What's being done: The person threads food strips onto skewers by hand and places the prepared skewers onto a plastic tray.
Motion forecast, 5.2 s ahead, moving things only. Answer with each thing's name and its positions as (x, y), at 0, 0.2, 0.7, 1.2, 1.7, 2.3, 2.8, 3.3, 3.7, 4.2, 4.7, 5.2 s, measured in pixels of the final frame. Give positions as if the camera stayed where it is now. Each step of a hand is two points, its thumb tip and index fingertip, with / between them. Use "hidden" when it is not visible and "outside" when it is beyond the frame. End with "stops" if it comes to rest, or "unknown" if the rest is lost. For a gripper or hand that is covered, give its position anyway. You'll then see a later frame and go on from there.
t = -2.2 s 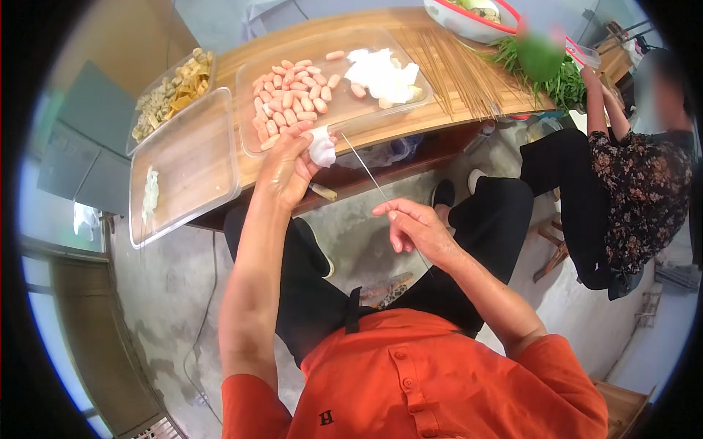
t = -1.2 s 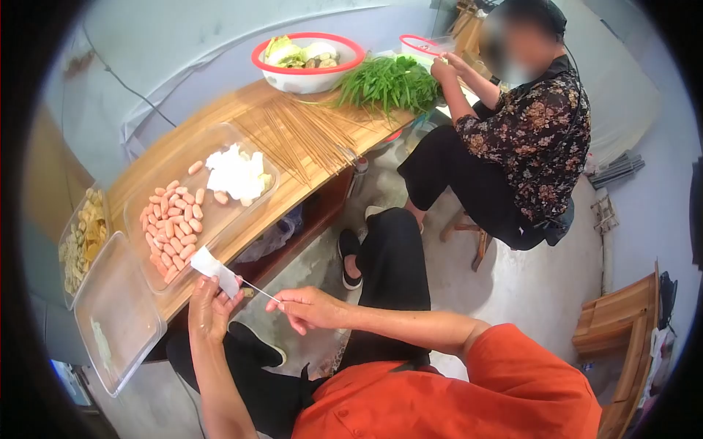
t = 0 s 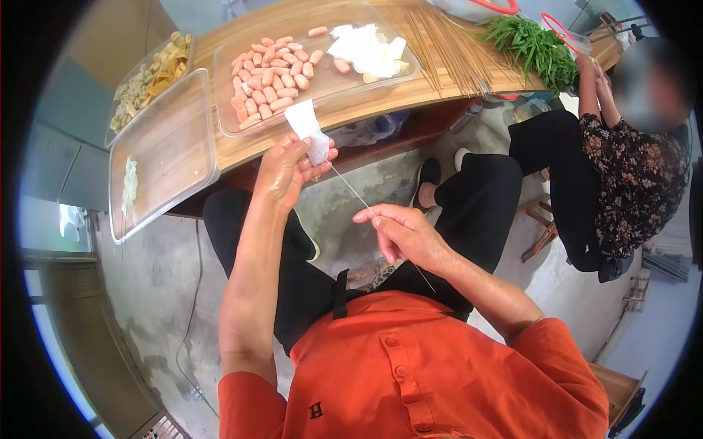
thin skewer: (377, 218) (378, 217) (377, 217) (366, 200) (361, 187) (357, 183) (360, 185) (357, 180) (352, 174) (349, 180) (347, 171) (353, 173)
left hand: (308, 139)/(315, 135) (310, 138)/(315, 134) (314, 138)/(319, 133) (315, 136)/(320, 130) (312, 135)/(316, 133) (319, 142)/(323, 140) (306, 129)/(307, 125) (309, 127)/(308, 123) (302, 118)/(307, 118) (302, 122)/(303, 123) (309, 125)/(309, 128) (301, 117)/(302, 117)
right hand: (377, 219)/(358, 222) (380, 220)/(361, 222) (375, 216)/(357, 217) (368, 204)/(350, 206) (370, 203)/(355, 202) (367, 196)/(350, 197) (368, 196)/(351, 198) (365, 188)/(344, 194) (359, 186)/(342, 188) (356, 192)/(340, 194) (353, 181)/(336, 183) (358, 180)/(340, 185)

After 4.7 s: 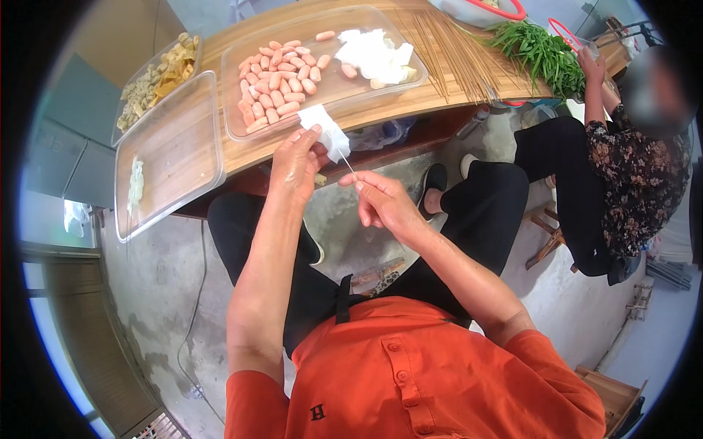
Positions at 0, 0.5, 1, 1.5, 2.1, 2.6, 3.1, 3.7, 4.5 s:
thin skewer: (354, 175) (359, 176) (371, 186) (374, 190) (363, 177) (363, 178) stops
left hand: (316, 128)/(316, 131) (309, 120)/(309, 121) (316, 125)/(316, 128) (322, 136)/(323, 139) (305, 117)/(309, 119) (309, 116)/(311, 121) (312, 119)/(314, 119) (316, 123)/(313, 118) (316, 126)/(311, 122)
right hand: (360, 184)/(342, 186) (364, 184)/(346, 188) (369, 180)/(349, 190) (375, 187)/(354, 196) (368, 182)/(350, 188) (373, 189)/(353, 192) (371, 189)/(353, 191) (371, 187)/(352, 192) (371, 189)/(352, 197)

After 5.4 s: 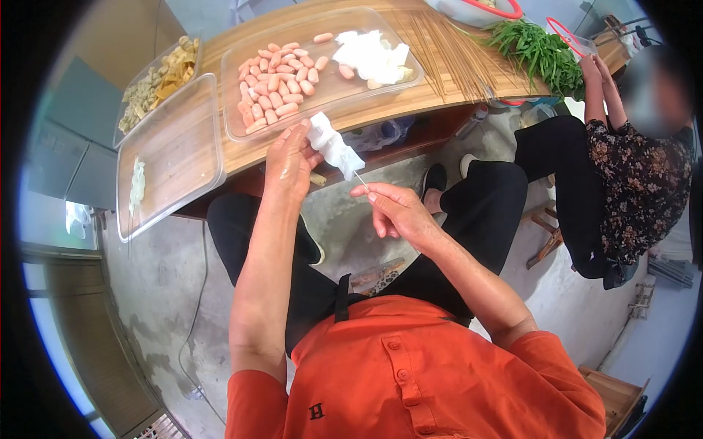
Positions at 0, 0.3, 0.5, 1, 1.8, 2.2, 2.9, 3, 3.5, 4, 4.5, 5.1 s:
white food strip: (335, 146) (335, 146) (336, 146) (336, 147) (331, 143) (310, 118) (314, 123) (314, 125) (309, 146) (309, 144) (322, 72) (267, 73)
thin skewer: (364, 184) (365, 186) (365, 186) (367, 187) (360, 180) (350, 167) (348, 171) (347, 172) (345, 159) (342, 145) (340, 130) (267, 131)
left hand: (304, 120)/(311, 120) (305, 119)/(308, 118) (304, 121)/(303, 114) (307, 122)/(310, 117) (304, 118)/(309, 116) (306, 128)/(298, 112) (334, 157)/(320, 137) (336, 161)/(327, 139) (266, 118)/(274, 111) (259, 115)/(266, 109) (327, 200)/(331, 198) (288, 207)/(287, 201)
right hand: (372, 195)/(353, 196) (373, 195)/(355, 196) (374, 196)/(356, 195) (374, 196)/(356, 196) (367, 193)/(351, 192) (375, 199)/(362, 197) (364, 194)/(349, 192) (363, 194)/(348, 192) (359, 211)/(345, 211) unknown

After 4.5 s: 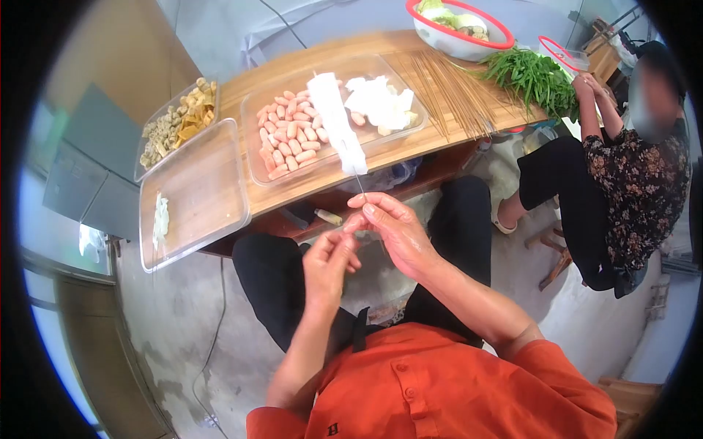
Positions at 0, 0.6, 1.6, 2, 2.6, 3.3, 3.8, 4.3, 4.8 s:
white food strip: (337, 123) (290, 124) (158, 221) stops
thin skewer: (358, 179) (294, 180) (152, 252) (155, 249) hidden hidden hidden hidden hidden
left hand: (349, 240)/(351, 238) (315, 247)/(314, 241) (137, 273)/(139, 274) (143, 273)/(141, 271) (309, 185)/(307, 177) (360, 238)/(357, 232) (363, 245)/(362, 240) stops
right hand: (369, 207)/(352, 205) (327, 213)/(312, 209) (371, 222)/(361, 225) (376, 223)/(365, 226) outside (436, 180)/(433, 169) (490, 140)/(488, 145) (490, 132)/(491, 135) (485, 128)/(486, 134)

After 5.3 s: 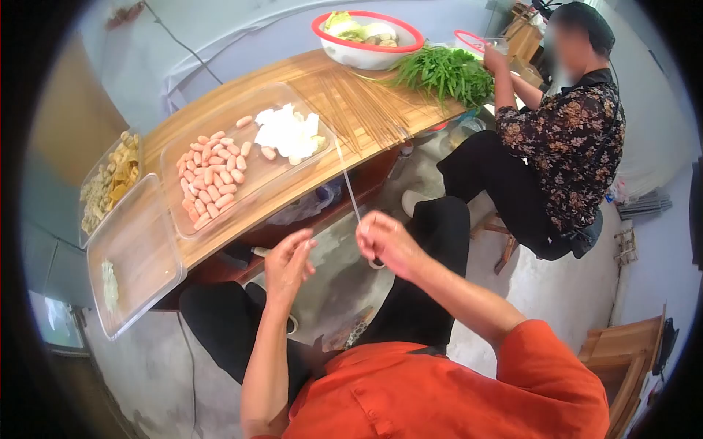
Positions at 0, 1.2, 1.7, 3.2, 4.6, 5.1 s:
left hand: (308, 245)/(310, 237) (273, 135)/(274, 131) (282, 126)/(283, 123) (275, 118)/(275, 122) (290, 142)/(289, 140) (249, 113)/(253, 113)
right hand: (363, 227)/(364, 233) (355, 181)/(342, 186) unknown

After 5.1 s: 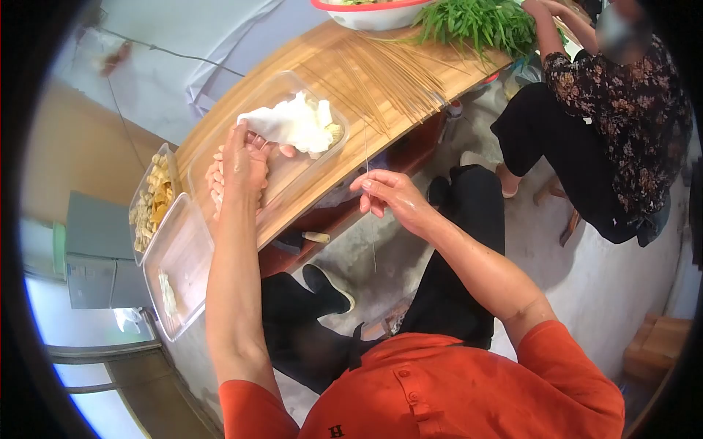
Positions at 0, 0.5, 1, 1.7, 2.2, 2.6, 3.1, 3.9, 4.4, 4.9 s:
thin skewer: (369, 191) (364, 182) (327, 234) (319, 221) (324, 238) (330, 235) (338, 218) (311, 219) (337, 223) (367, 285)
white food strip: (269, 121) (253, 158) (278, 206) (283, 199) (288, 222) (294, 219) (288, 218) (276, 220) (291, 218) (289, 218)
left hand: (246, 123)/(251, 120) (216, 151)/(218, 145) (237, 189)/(240, 178) (251, 168)/(249, 158) (267, 234)/(271, 229) (299, 225)/(301, 226) (287, 233)/(292, 228) (262, 233)/(274, 227) (297, 239)/(299, 236) (303, 241)/(301, 234)
right hand: (364, 183)/(354, 190) (357, 171)/(343, 175) (310, 238)/(302, 229) (300, 228)/(301, 229) (304, 237)/(303, 237) (315, 241)/(315, 242) (330, 226)/(327, 228) (288, 215)/(292, 219) (316, 218)/(316, 220) (357, 284)/(346, 280)

